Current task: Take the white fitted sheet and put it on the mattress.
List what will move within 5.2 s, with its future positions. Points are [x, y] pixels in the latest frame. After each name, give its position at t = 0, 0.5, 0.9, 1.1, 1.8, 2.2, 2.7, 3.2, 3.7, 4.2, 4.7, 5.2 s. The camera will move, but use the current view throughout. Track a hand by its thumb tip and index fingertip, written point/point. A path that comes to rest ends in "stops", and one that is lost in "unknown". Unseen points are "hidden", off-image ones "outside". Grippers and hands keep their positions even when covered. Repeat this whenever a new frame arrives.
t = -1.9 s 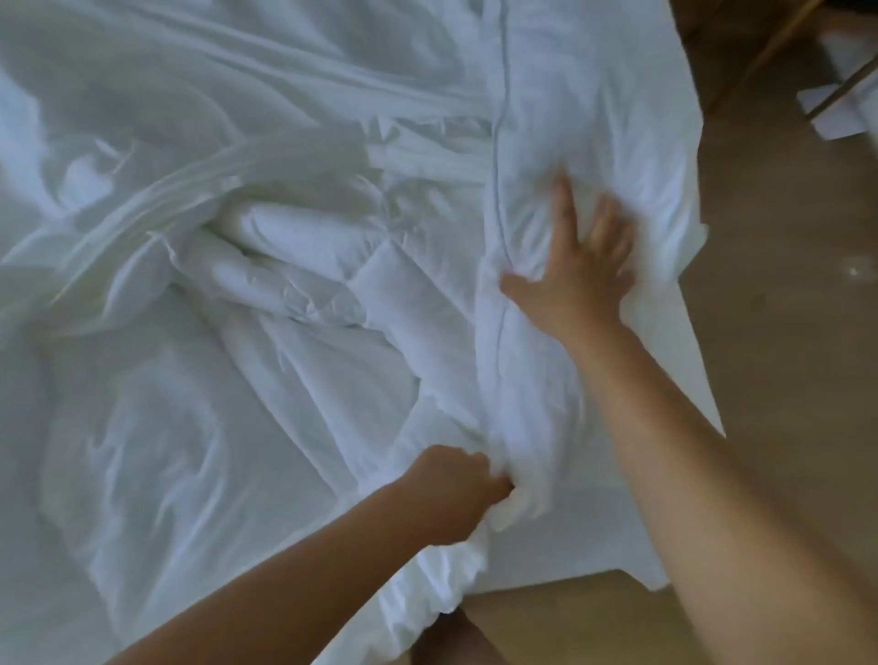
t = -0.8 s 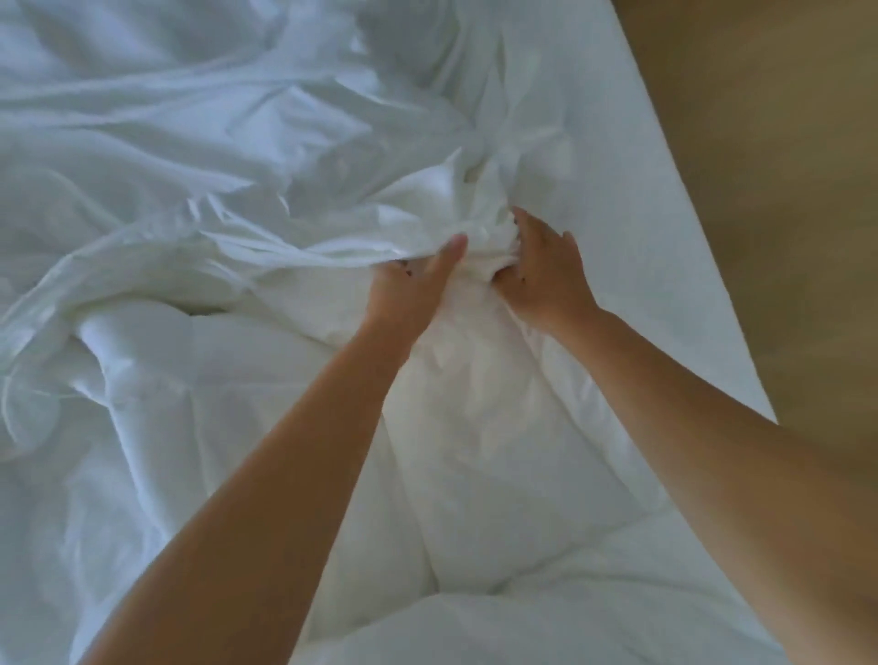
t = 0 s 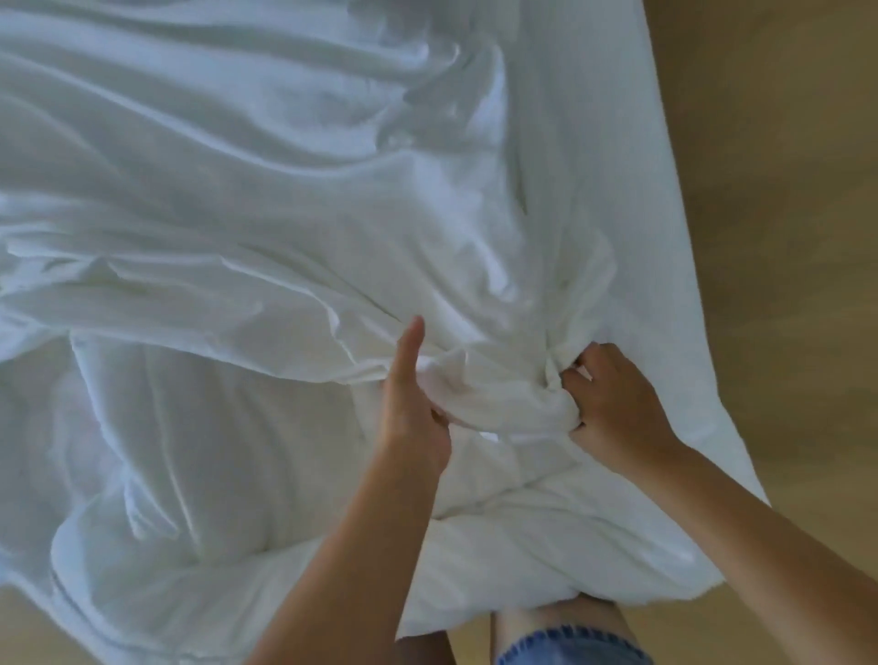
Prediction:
thin white sheet (duvet cover): [316, 206] [286, 220] [240, 148] [219, 133] [210, 111] [220, 126] [248, 166] [306, 203] [300, 201] [399, 238] [441, 267] [431, 311]
left hand: [435, 319]/[443, 327] [395, 430]/[390, 478] [411, 197]/[396, 136] [357, 181]/[359, 218] [410, 282]/[430, 289] [290, 316]/[255, 246] [236, 345]/[215, 327] [468, 474]/[468, 454] [509, 331]/[442, 345] [584, 274]/[555, 284] [617, 472]/[593, 360] [613, 555]/[621, 484]
right hand: [579, 417]/[572, 397] [514, 416]/[505, 376] [448, 209]/[443, 218] [417, 200]/[451, 249] [426, 313]/[468, 346] [412, 221]/[463, 262] [500, 305]/[509, 303] [571, 464]/[604, 481] [523, 346]/[541, 274] [662, 465]/[669, 475] [760, 414]/[728, 389] [724, 515]/[736, 436]

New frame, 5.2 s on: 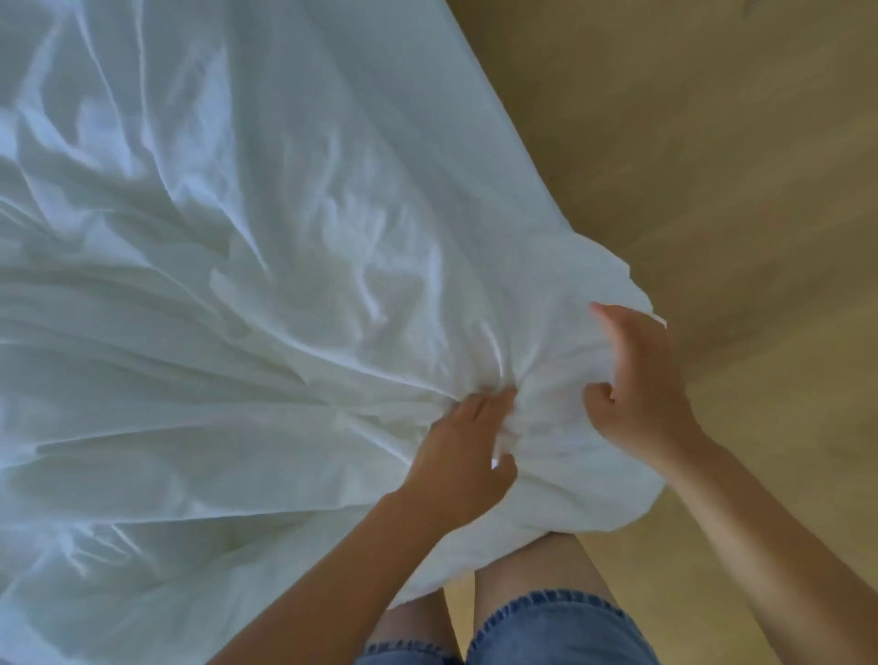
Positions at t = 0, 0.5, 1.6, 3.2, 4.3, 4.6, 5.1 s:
thin white sheet (duvet cover): [274, 274] [215, 332] outside outside outside outside outside
left hand: [512, 446]/[508, 383] [305, 559]/[299, 548] outside outside outside outside outside
right hand: [597, 379]/[587, 307] [561, 427]/[555, 401] outside outside outside outside outside

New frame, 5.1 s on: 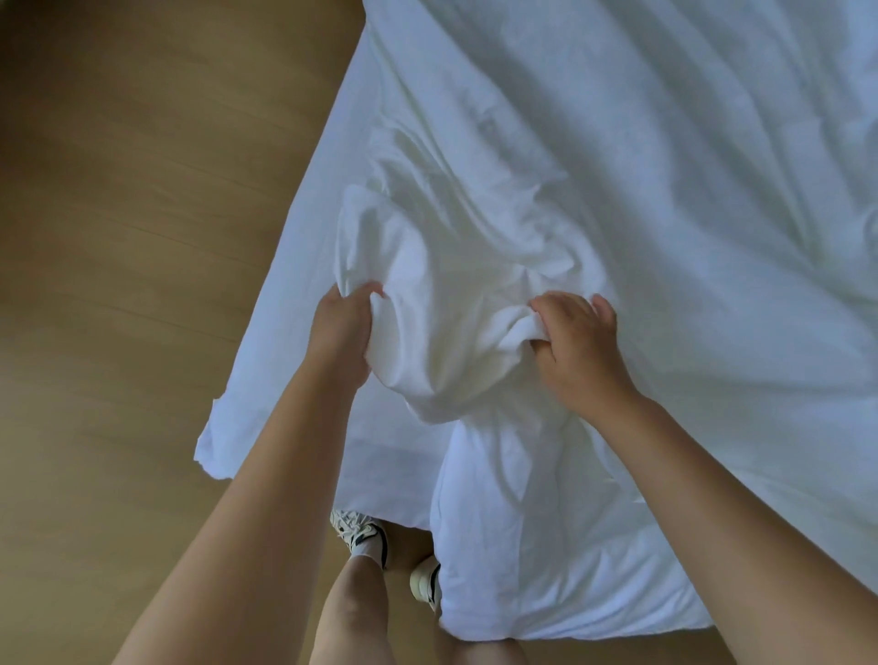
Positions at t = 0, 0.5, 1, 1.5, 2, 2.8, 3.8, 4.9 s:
thin white sheet (duvet cover): [617, 247] [596, 259] [545, 320] [546, 351] [544, 374] [469, 413] [464, 216] [564, 269]
left hand: [379, 292]/[383, 274] [312, 397]/[324, 374] [335, 520]/[345, 477] [365, 545]/[319, 505] [268, 607]/[265, 628] [237, 650]/outside [257, 356]/[240, 327] [497, 426]/[491, 432]
right hand: [540, 333]/[537, 323] [536, 329]/[557, 343] [451, 491]/[486, 491] [466, 550]/[496, 535] [456, 474]/[489, 505] [399, 590]/[337, 559] [368, 329]/[395, 273] [524, 406]/[501, 415]

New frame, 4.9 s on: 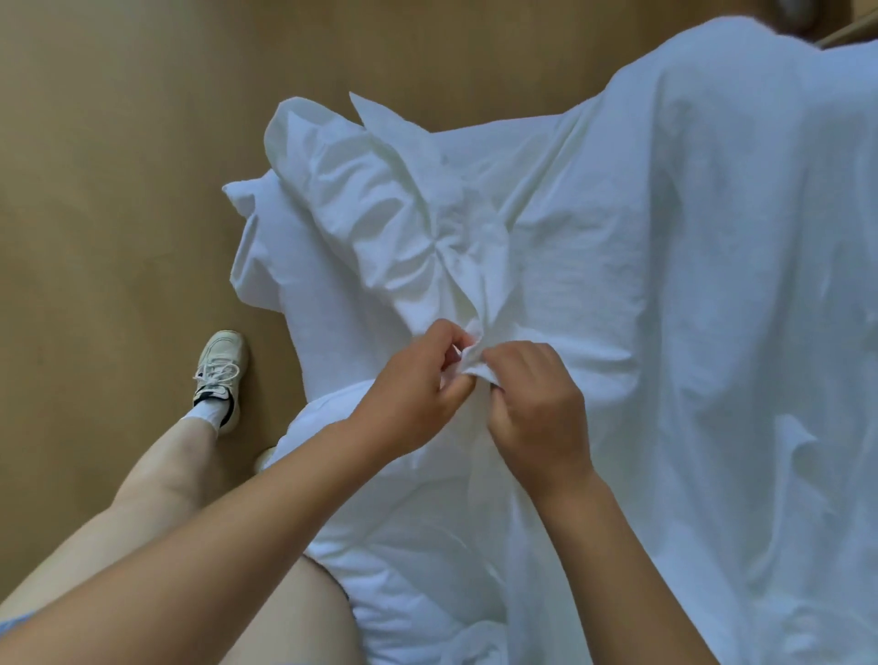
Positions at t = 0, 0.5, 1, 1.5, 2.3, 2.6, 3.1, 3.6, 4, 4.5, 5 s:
thin white sheet (duvet cover): [658, 315] [738, 392] [654, 465] [616, 451] [608, 447] [623, 455] [737, 550] [870, 610] outside outside outside
left hand: [475, 367]/[472, 360] [518, 428]/[513, 366] [408, 487]/[396, 497] [444, 356]/[399, 364] [365, 369]/[376, 367] [333, 382]/[352, 379] [492, 397]/[449, 422] [654, 443]/[559, 429] outside/[853, 438] [809, 409]/[776, 419] [762, 457]/[682, 456]
right hand: [512, 374]/[488, 363] [568, 424]/[570, 384] [446, 406]/[450, 418] [419, 425]/[418, 390] [372, 400]/[345, 404] [426, 401]/[392, 379] [427, 430]/[436, 407] [631, 447]/[633, 453] [565, 534]/[503, 452] [789, 512]/[693, 451] [772, 509]/[757, 485]

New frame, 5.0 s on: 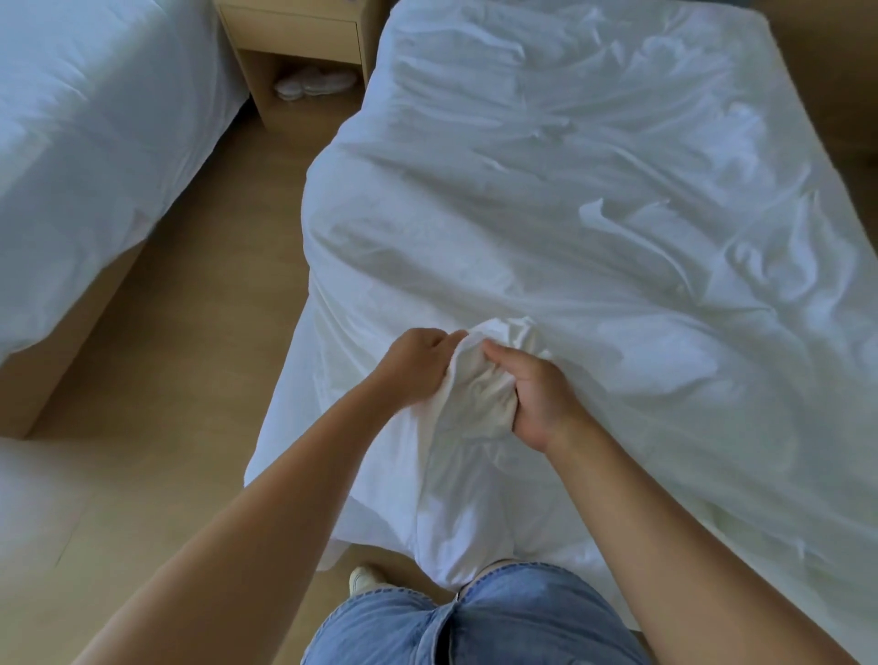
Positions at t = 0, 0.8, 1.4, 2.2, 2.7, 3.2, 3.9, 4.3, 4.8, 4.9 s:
thin white sheet (duvet cover): [590, 288] [583, 298] [557, 321] [480, 422] [473, 477] [478, 491] [500, 274] [533, 262] [528, 280] [529, 280]
white quilted duvet: [494, 514] [494, 514] [494, 514] [494, 514] [494, 514] [451, 632] [431, 447] [526, 379] [529, 346] [533, 357]
left hand: [464, 327]/[443, 367] [471, 310]/[451, 344] [395, 363]/[384, 363] [402, 512]/[394, 514] [387, 558]/[405, 549] [406, 568]/[413, 557] [446, 319]/[435, 326] [464, 308]/[459, 312] [473, 345]/[462, 291] [493, 354]/[458, 294]
right hand: [471, 344]/[454, 348] [432, 449]/[414, 429] [426, 413]/[414, 423] [399, 495]/[379, 516] [430, 622]/[453, 627] [475, 592]/[473, 598] [403, 390]/[438, 324] [508, 322]/[522, 319] [480, 373]/[515, 343] [518, 374]/[520, 338]

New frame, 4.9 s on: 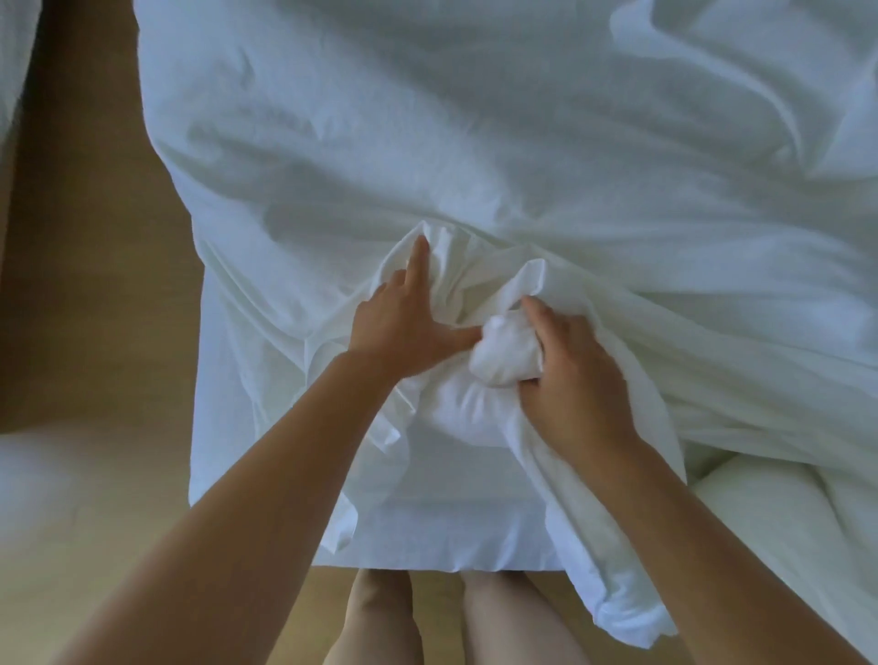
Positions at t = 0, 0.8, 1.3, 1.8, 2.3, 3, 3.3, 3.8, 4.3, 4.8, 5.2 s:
thin white sheet (duvet cover): [535, 192] [554, 179] [529, 185] [502, 233] [487, 296] [483, 322] [489, 313] [487, 303] [494, 304] [504, 326] [517, 335]
white quilted duvet: [576, 500] [648, 557] [582, 468] outside outside outside outside outside hidden hidden hidden
left hand: [484, 331]/[416, 231] [368, 315]/[371, 244] [423, 300]/[443, 311] [405, 351]/[446, 369] [405, 440]/[409, 482] [449, 421]/[426, 404] [429, 485]/[406, 497] [374, 415]/[367, 451] [469, 501]/[444, 468] [447, 484]/[432, 489] [462, 493]/[453, 538]
right hand: [528, 366]/[526, 301] [494, 335]/[518, 333] [453, 372]/[459, 348] [429, 384]/[419, 377] [457, 411]/[427, 414] [403, 503]/[392, 438] [459, 425]/[429, 419] [439, 447]/[411, 460] [447, 601]/[442, 546] [474, 522]/[465, 535] [498, 517]/[474, 512]

